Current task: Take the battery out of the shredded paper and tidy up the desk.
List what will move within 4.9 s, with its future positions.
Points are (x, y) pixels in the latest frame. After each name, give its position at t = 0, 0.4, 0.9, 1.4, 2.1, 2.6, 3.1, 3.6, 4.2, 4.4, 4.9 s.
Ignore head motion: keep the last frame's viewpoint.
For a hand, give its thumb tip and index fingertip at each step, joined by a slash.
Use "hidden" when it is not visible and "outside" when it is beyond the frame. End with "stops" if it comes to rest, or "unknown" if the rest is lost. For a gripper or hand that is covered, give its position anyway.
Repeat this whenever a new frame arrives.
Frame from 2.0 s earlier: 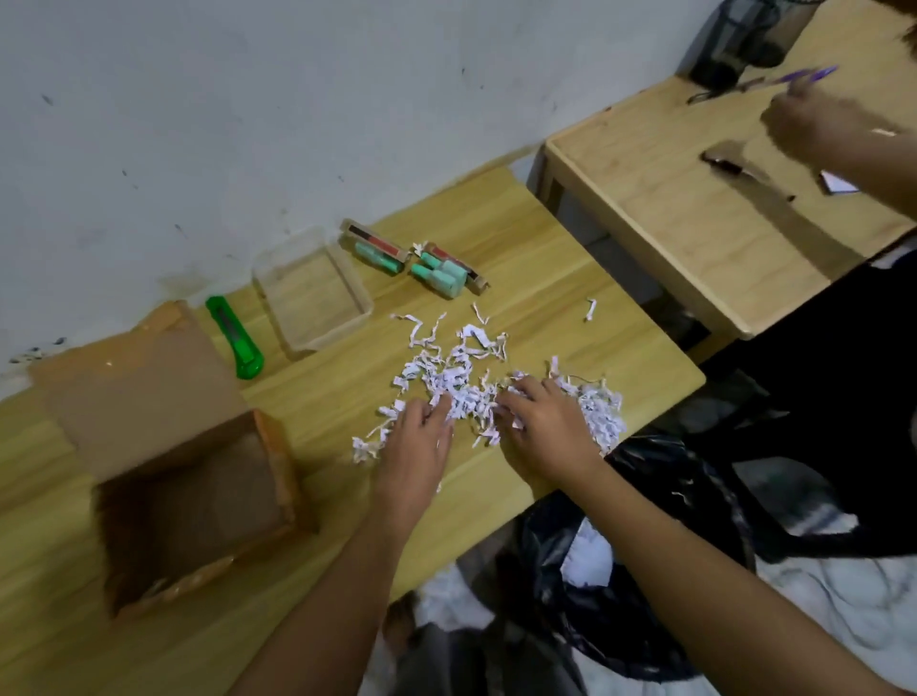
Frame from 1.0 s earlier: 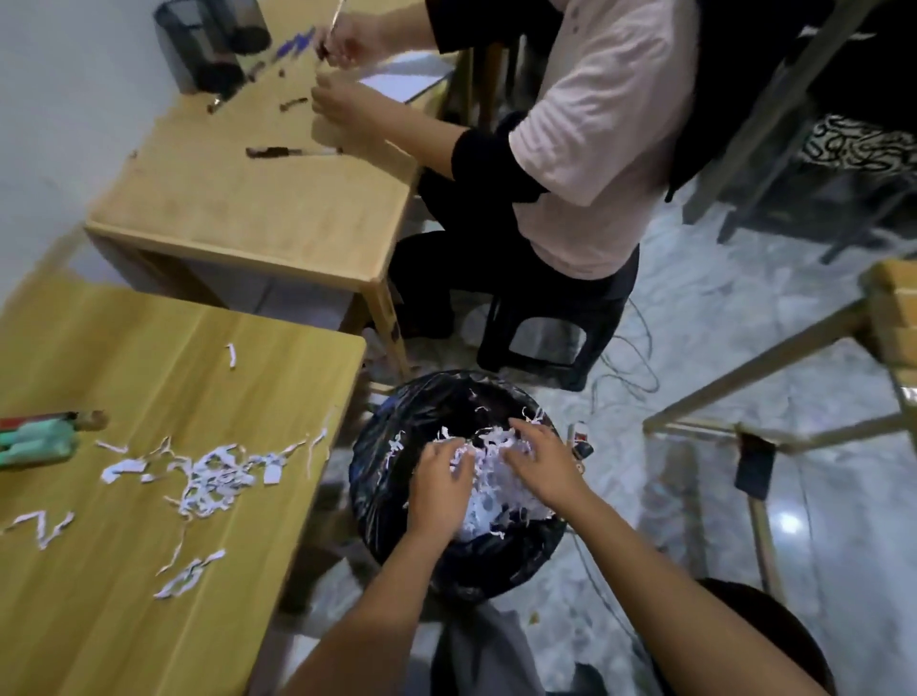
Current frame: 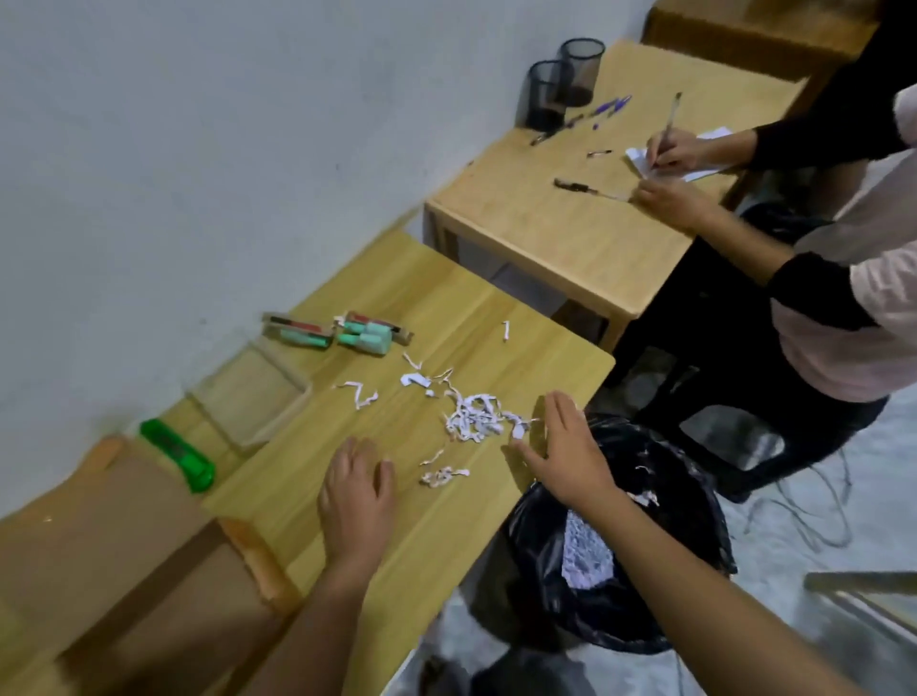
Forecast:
small clump of shredded paper: (474, 418) (464, 417) (468, 379) (406, 397) (544, 384) (600, 503) hidden hidden hidden hidden hidden
few white paper scraps: (360, 395) (360, 395) (360, 395) (360, 395) (360, 395) (360, 395) (360, 395) (360, 395) (359, 395) (366, 409) (364, 427)
left hand: (384, 465)/(369, 450) (371, 463)/(348, 448) (371, 463)/(348, 447) (371, 463)/(347, 445) (371, 464)/(346, 446) (371, 468)/(343, 448) (372, 465)/(348, 447) (371, 467)/(348, 445) (370, 466)/(350, 442) (370, 467)/(350, 443) (362, 481)/(347, 454)
right hand: (511, 435)/(551, 387) (423, 489)/(479, 395) (442, 395)/(486, 318) (390, 404)/(386, 368) (564, 394)/(547, 378) (614, 459)/(637, 437) (474, 432)/(506, 385) (355, 399)/(399, 344) (359, 389)/(375, 367) (370, 401)/(365, 393) (361, 435)/(359, 414)

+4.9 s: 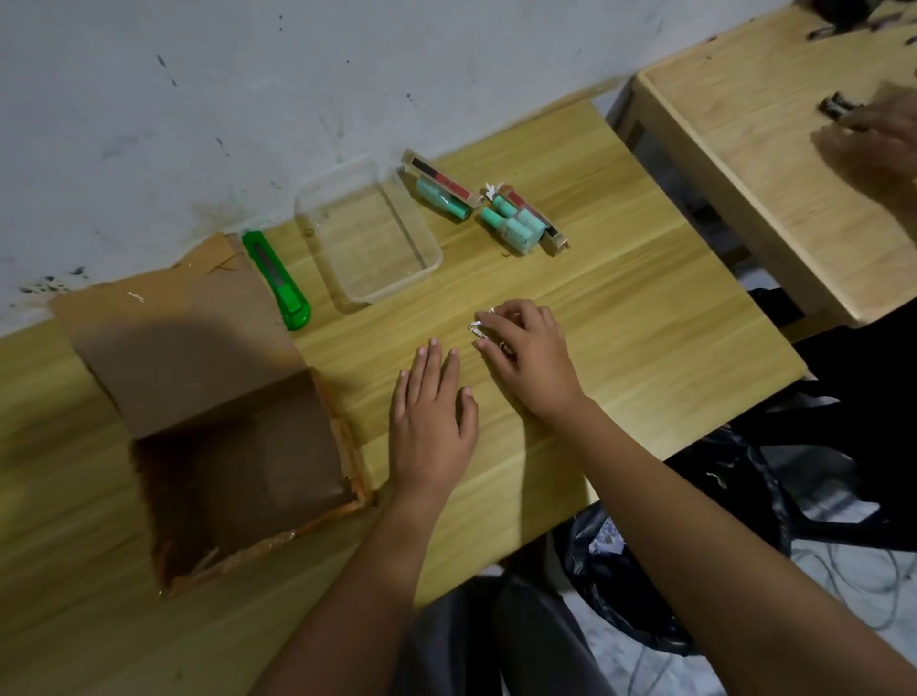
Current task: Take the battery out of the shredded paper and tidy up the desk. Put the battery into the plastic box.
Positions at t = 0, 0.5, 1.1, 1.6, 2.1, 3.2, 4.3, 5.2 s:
few white paper scraps: (480, 330) (575, 378) hidden hidden hidden hidden hidden hidden
open brown cardboard box: (218, 413) (218, 413) (218, 413) (218, 413) (218, 413) (218, 413) (213, 404) (858, 454)
left hand: (464, 389)/(452, 351) (487, 389)/(463, 348) (493, 392)/(464, 353) (496, 388)/(466, 350) (495, 386)/(466, 349) (497, 391)/(467, 351) (241, 425)/(250, 405) (773, 479)/(767, 424)
right hand: (478, 339)/(479, 313) (580, 382)/(573, 366) (752, 508)/(771, 500) (560, 308)/(556, 290) (507, 255)/(509, 245) (698, 396)/(686, 396) (443, 371)/(440, 367) outside

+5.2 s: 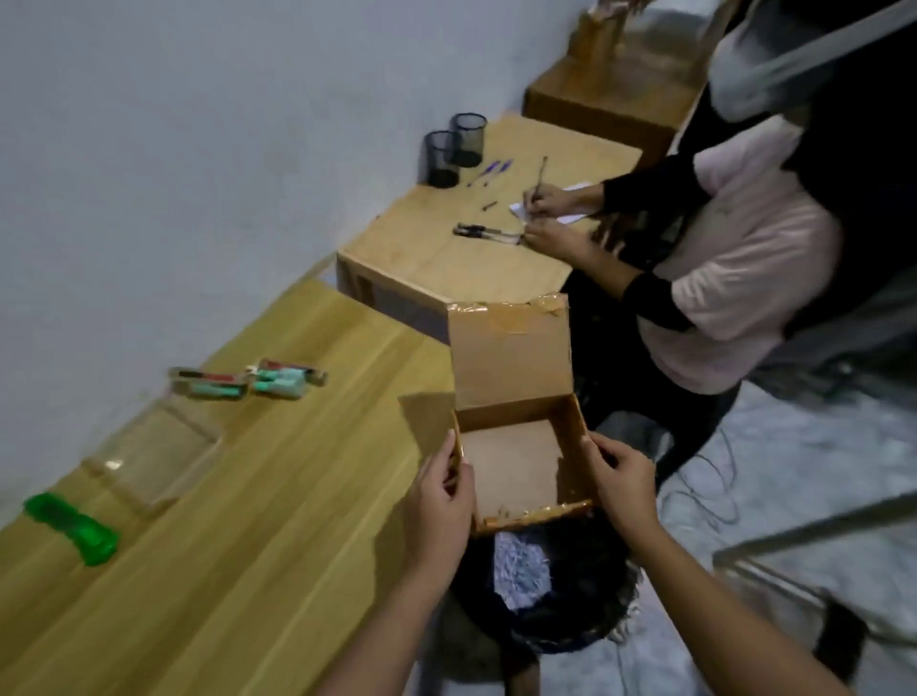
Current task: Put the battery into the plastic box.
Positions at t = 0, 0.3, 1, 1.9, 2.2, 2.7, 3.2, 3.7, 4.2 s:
open brown cardboard box: (516, 419) (587, 473) (537, 550) hidden hidden hidden hidden hidden hidden
bunch of green and red batteries: (251, 380) (251, 380) (251, 380) (270, 376) (247, 359) (222, 381) (232, 381) (193, 379) (167, 443)
left hand: (471, 461)/(458, 430) (547, 497)/(532, 471) (516, 475)/(515, 470) (126, 455)/(87, 463) (122, 468)/(83, 453) (125, 466)/(85, 459) (125, 463)/(89, 452) (123, 459)/(87, 449) (127, 467)/(93, 458)
right hand: (590, 441)/(584, 441) (651, 499)/(646, 500) (571, 467)/(574, 470) (265, 383)/(268, 359) (236, 353)/(241, 332) (192, 406)/(217, 346) (208, 400)/(232, 346) (162, 404)/(178, 342) (165, 467)/(155, 411)

